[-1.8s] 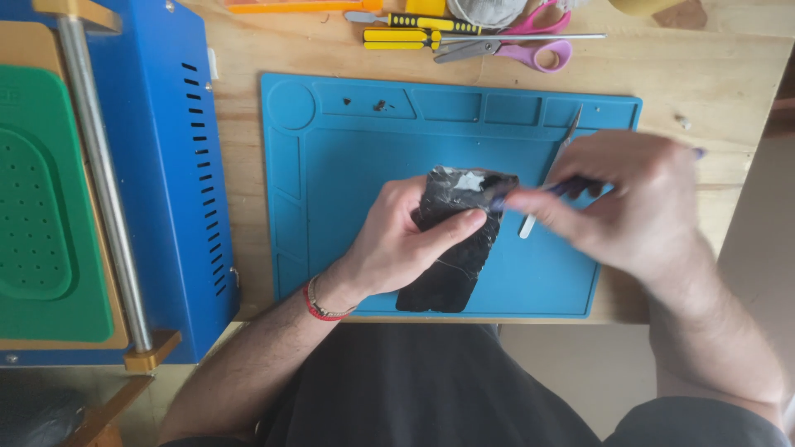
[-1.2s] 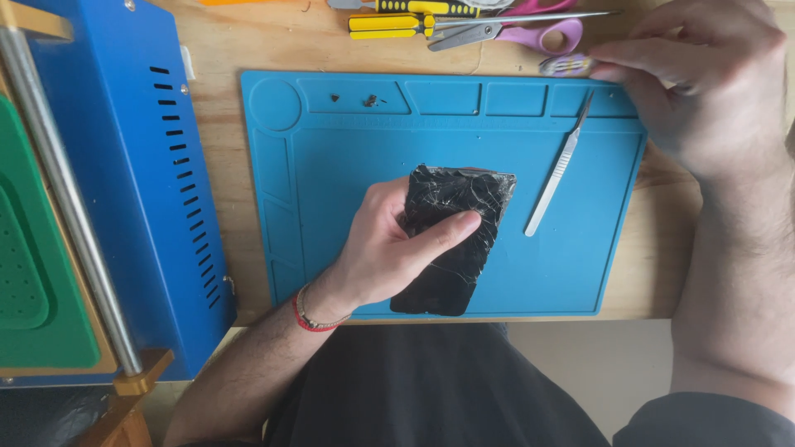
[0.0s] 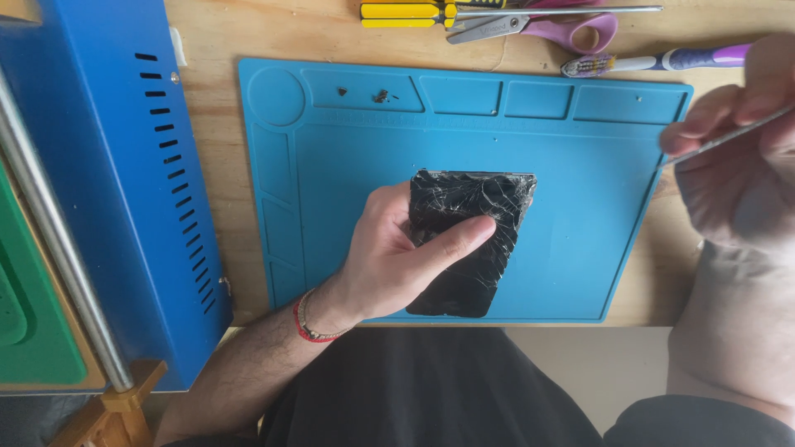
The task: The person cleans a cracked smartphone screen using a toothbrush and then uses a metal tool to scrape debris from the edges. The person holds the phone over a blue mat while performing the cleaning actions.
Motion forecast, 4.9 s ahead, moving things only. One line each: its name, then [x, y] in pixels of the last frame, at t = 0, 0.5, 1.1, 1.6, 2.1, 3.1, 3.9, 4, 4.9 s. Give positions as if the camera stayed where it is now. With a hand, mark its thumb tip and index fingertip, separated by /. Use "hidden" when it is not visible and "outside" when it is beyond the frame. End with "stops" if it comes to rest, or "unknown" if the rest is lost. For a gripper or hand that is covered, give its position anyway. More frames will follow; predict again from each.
cracked black smartphone: [465, 245] [462, 228] [468, 229] stops
metal scalpel: [735, 134] [657, 177] [624, 201] [618, 212] [626, 219] [602, 198] [617, 214] [619, 215] [597, 198]
left hand: [489, 224]/[491, 230] [483, 204]/[496, 180] [488, 207]/[497, 187] [494, 205]/[502, 189] [496, 204]/[506, 188] [495, 198]/[507, 185] [497, 201]/[497, 206] [497, 201]/[500, 198] [495, 199]/[502, 183]
right hand: [781, 120]/[760, 113] [644, 183]/[654, 179] [596, 200]/[601, 198] [568, 206]/[580, 206] [571, 204]/[588, 208] [559, 191]/[570, 198] [562, 197]/[590, 202] [563, 197]/[593, 203] [558, 190]/[569, 196]

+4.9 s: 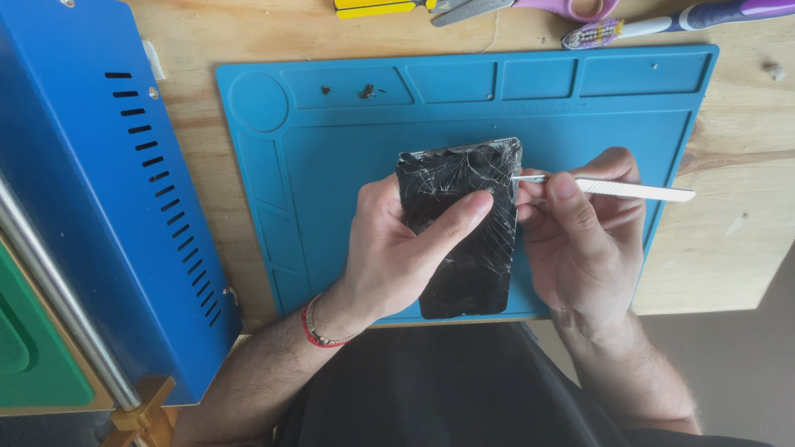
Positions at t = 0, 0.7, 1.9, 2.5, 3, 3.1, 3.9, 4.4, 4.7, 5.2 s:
cracked black smartphone: [463, 231] [463, 232] [464, 242] [441, 260] [457, 236] [461, 230] [466, 228] [463, 235] stops
metal scalpel: [602, 187] [603, 183] [643, 215] [635, 162] [629, 121] [634, 136] [659, 149] [652, 150] [647, 148] [621, 136]
left hand: [486, 198]/[495, 179] [492, 202]/[509, 180] [494, 218]/[505, 190] [467, 230]/[481, 219] [478, 209]/[499, 193] [480, 206]/[496, 192] [485, 199]/[489, 210] [482, 199]/[487, 189] [482, 198]/[488, 194] [483, 195]/[483, 196]
right hand: [560, 181]/[574, 186] [568, 178]/[577, 184] [575, 183]/[604, 183] [581, 137]/[590, 135] [565, 149]/[577, 132] [571, 151]/[582, 144] [571, 153]/[585, 153] [561, 152]/[587, 152] [559, 148]/[581, 153] [553, 145]/[567, 150]

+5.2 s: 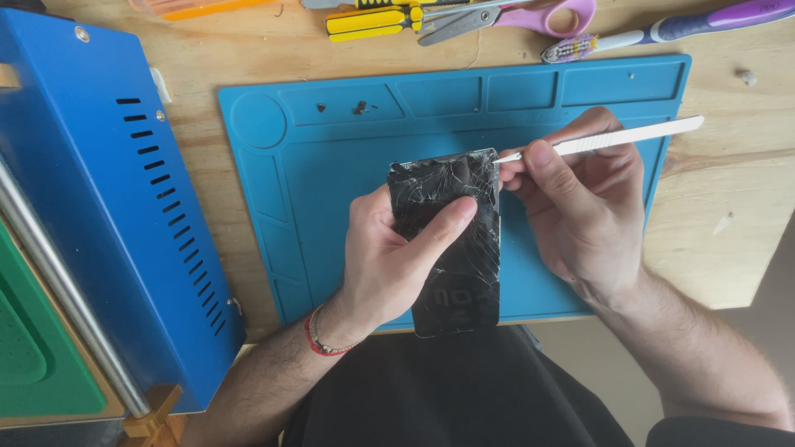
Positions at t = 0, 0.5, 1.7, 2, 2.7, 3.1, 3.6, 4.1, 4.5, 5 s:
metal scalpel: [598, 142] [623, 151] [612, 153] [609, 155] [623, 162] [611, 154] [604, 149] [602, 148] stops
left hand: [470, 201]/[471, 202] [470, 203]/[474, 199] [464, 194]/[460, 167] [460, 195]/[459, 182] [465, 197]/[464, 186] [465, 198]/[467, 181] [466, 197]/[467, 185] [468, 197]/[475, 183] [468, 198]/[471, 183] [464, 199]/[464, 189]
right hand: [535, 152]/[548, 157] [542, 153]/[560, 158] [542, 153]/[559, 159] [533, 152]/[550, 157] [532, 153]/[555, 157] [530, 156]/[550, 161] [526, 155]/[543, 157] [524, 155]/[542, 158] [526, 156]/[534, 158] [546, 138]/[556, 161]

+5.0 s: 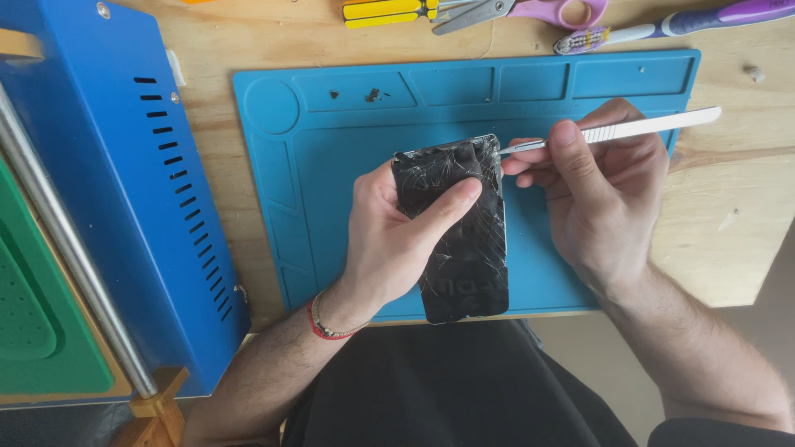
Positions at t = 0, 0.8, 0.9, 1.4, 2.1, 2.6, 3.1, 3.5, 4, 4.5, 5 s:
metal scalpel: [609, 132] [607, 132] [605, 132] [604, 128] [608, 127] [609, 130] [611, 132] [612, 140] [590, 157] [572, 164] [569, 155]
left hand: [475, 183]/[475, 175] [478, 181]/[481, 172] [477, 182]/[481, 172] [478, 185]/[473, 190] [482, 184]/[472, 192] [482, 182]/[479, 172] [479, 182]/[474, 183] [470, 168]/[480, 157] [453, 160]/[474, 145] [448, 159]/[458, 158] [451, 158]/[463, 150]
right hand: [558, 124]/[567, 148] [553, 126]/[565, 149] [553, 126]/[565, 149] [554, 122]/[567, 145] [558, 119]/[557, 140] [562, 121]/[566, 148] [563, 119]/[582, 145] [558, 126]/[541, 142] [525, 141]/[527, 136] [518, 148]/[518, 137] [517, 140]/[518, 123]

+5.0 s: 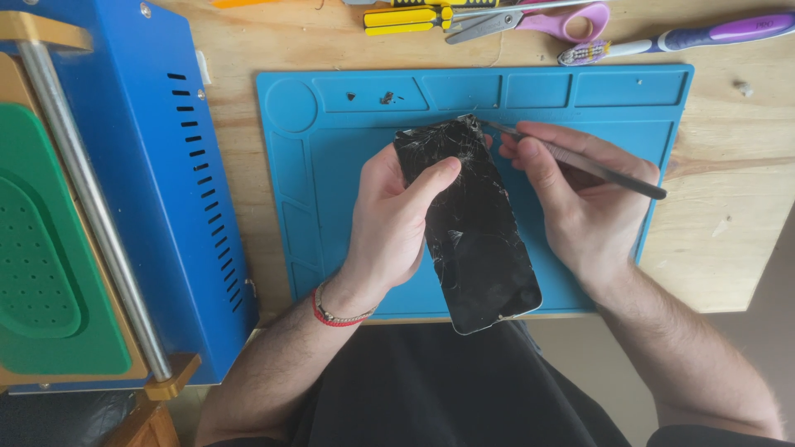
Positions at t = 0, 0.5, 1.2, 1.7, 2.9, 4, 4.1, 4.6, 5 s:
cracked black smartphone: [467, 222] [466, 222] [467, 221] [467, 211] [471, 202] stops
metal scalpel: [569, 156] [578, 164] [577, 155] [617, 130] [604, 138] [602, 133] [602, 133] [600, 131] [595, 126]
left hand: [460, 156]/[470, 150] [458, 158]/[458, 165] [462, 156]/[478, 140] [463, 160]/[462, 157] [471, 164]/[472, 147] [474, 163]/[479, 148] stops
right hand: [521, 141]/[521, 126] [529, 146]/[528, 141] [530, 140]/[528, 129] [579, 120]/[574, 119] [559, 120]/[559, 127] [555, 123]/[557, 128] [553, 123]/[556, 128] [551, 121]/[550, 129] [551, 120]/[548, 128]

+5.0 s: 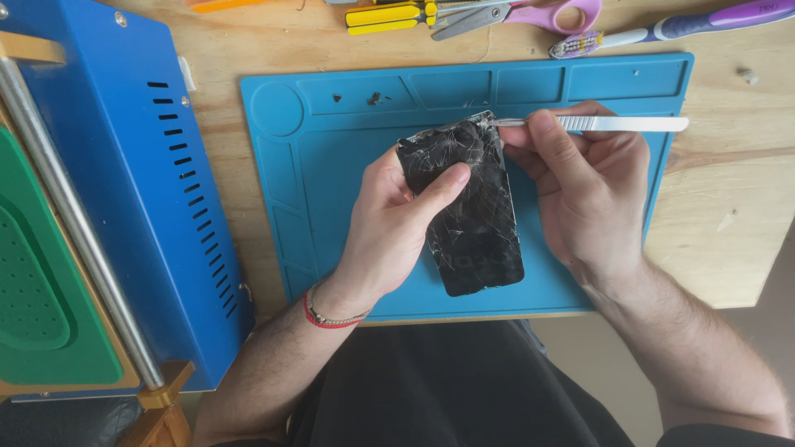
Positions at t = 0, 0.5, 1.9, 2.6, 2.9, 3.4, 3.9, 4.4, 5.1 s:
cracked black smartphone: [466, 205] [465, 206] [458, 225] [460, 215] stops
metal scalpel: [586, 123] [590, 116] [575, 147] [592, 139] [592, 139] [587, 137] [583, 137] [583, 136] [596, 135]
left hand: [467, 166]/[473, 150] [462, 165]/[461, 155] [450, 154]/[464, 143] [454, 160]/[461, 149] stops
right hand: [541, 118]/[538, 126] [551, 109]/[545, 115] [530, 130]/[524, 122] [556, 119]/[547, 130] [556, 120]/[551, 129] [552, 118]/[546, 126] [545, 117]/[537, 123] [544, 118]/[537, 124] [566, 119]/[562, 126]

